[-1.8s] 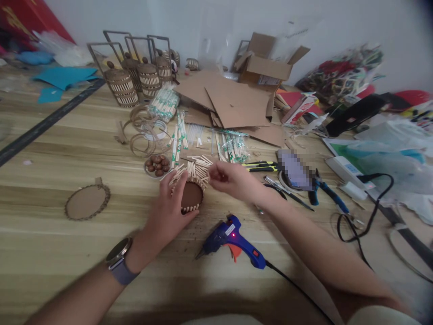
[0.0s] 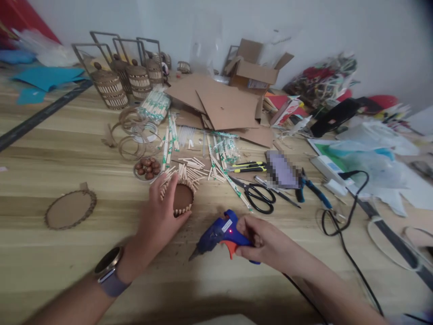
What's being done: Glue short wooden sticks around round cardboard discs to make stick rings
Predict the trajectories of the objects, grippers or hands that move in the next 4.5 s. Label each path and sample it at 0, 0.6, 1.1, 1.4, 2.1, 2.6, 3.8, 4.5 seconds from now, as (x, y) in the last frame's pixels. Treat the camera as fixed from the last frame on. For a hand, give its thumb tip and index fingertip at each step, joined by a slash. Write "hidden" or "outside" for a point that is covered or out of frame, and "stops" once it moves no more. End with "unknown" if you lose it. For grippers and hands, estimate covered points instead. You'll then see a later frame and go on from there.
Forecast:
blue hot glue gun: (227, 232) (235, 202) (231, 210) (231, 211) (224, 214) (221, 214) (221, 231) (217, 232)
right hand: (237, 250)/(243, 238) (226, 213)/(227, 214) (221, 218)/(222, 218) (222, 218)/(225, 220) (216, 219)/(225, 224) (214, 220)/(221, 223) (219, 240)/(225, 236) (202, 179)/(200, 181)

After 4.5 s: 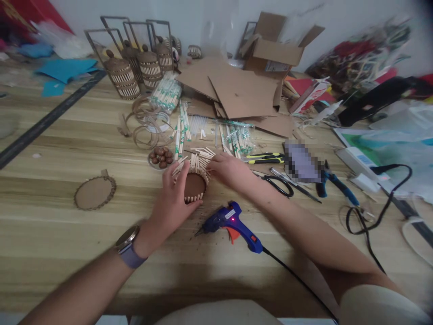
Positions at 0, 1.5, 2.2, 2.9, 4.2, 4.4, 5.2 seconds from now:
blue hot glue gun: (229, 221) (229, 221) (229, 221) (263, 193) (234, 205) (234, 206) (235, 220)
right hand: (214, 170)/(211, 172) (206, 195)/(201, 198) (236, 216)/(245, 217) (250, 209)/(250, 208) (227, 212)/(230, 213) (227, 211)/(230, 212) (232, 178)/(232, 179)

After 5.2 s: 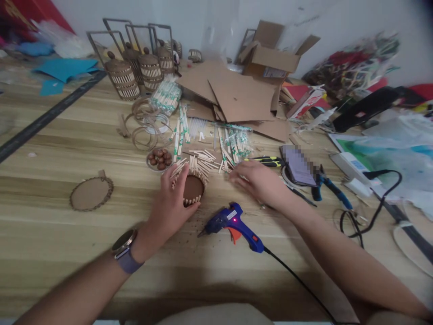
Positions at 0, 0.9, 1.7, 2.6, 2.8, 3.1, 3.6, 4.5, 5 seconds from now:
blue hot glue gun: (232, 222) (232, 222) (232, 222) (231, 221) (247, 210) (244, 198) (238, 205) (234, 207) (244, 200)
right hand: (230, 180)/(229, 181) (209, 197)/(205, 198) (205, 197)/(201, 200) (245, 236)/(247, 233) (251, 227)/(250, 220) (233, 212)/(233, 211) (229, 212)/(232, 214) (227, 211)/(229, 215) (234, 211)/(237, 217)

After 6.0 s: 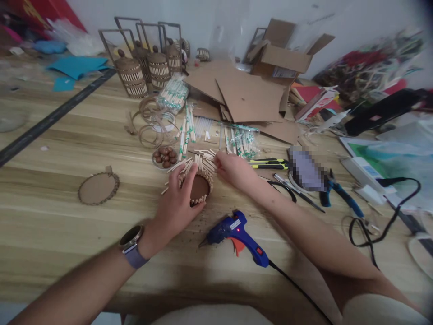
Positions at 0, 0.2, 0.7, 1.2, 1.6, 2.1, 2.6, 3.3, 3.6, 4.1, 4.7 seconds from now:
blue hot glue gun: (235, 230) (235, 230) (235, 230) (235, 230) (235, 230) (235, 230) (259, 201) (238, 210) (238, 210) (241, 208) (236, 222)
short wooden stick: hidden (218, 168) (212, 199) (207, 197) (206, 197) hidden hidden hidden hidden hidden hidden
right hand: (221, 168)/(216, 164) (224, 171)/(219, 164) (213, 197)/(209, 201) (207, 195)/(204, 198) (205, 196)/(202, 196) (248, 246)/(253, 238) (252, 220)/(250, 218) (233, 216)/(237, 220) (232, 216)/(238, 222) (231, 215)/(235, 217) (255, 202)/(254, 200)

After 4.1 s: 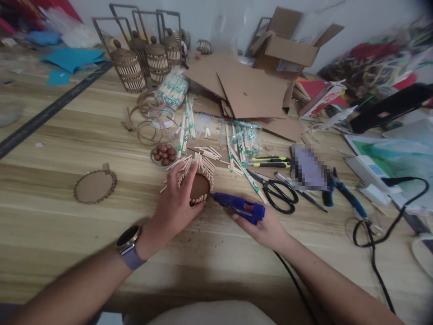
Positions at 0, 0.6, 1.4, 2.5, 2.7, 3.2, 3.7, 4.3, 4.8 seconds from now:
blue hot glue gun: (242, 208) (236, 221) (236, 221) (236, 221) (236, 221) (236, 221) (242, 218) (245, 208) (239, 213)
right hand: (231, 214)/(235, 216) (255, 201)/(254, 199) (320, 183)/(313, 176) (322, 162)/(313, 154) (319, 161)/(311, 154) (316, 165)/(308, 164) (254, 236)/(258, 227) (235, 218)/(235, 215) (232, 218)/(239, 223)

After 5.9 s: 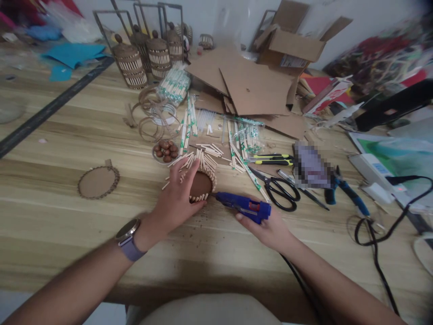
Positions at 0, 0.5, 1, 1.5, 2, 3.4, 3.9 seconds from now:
blue hot glue gun: (246, 206) (235, 224) stops
short wooden stick: hidden hidden hidden (215, 158) (216, 198) (208, 195) (208, 195)
right hand: (235, 213)/(239, 214) (235, 232)/(236, 219) (215, 160)/(213, 159) (219, 160)/(217, 162) (216, 190)/(215, 196) (209, 193)/(210, 198) (209, 193)/(210, 195)

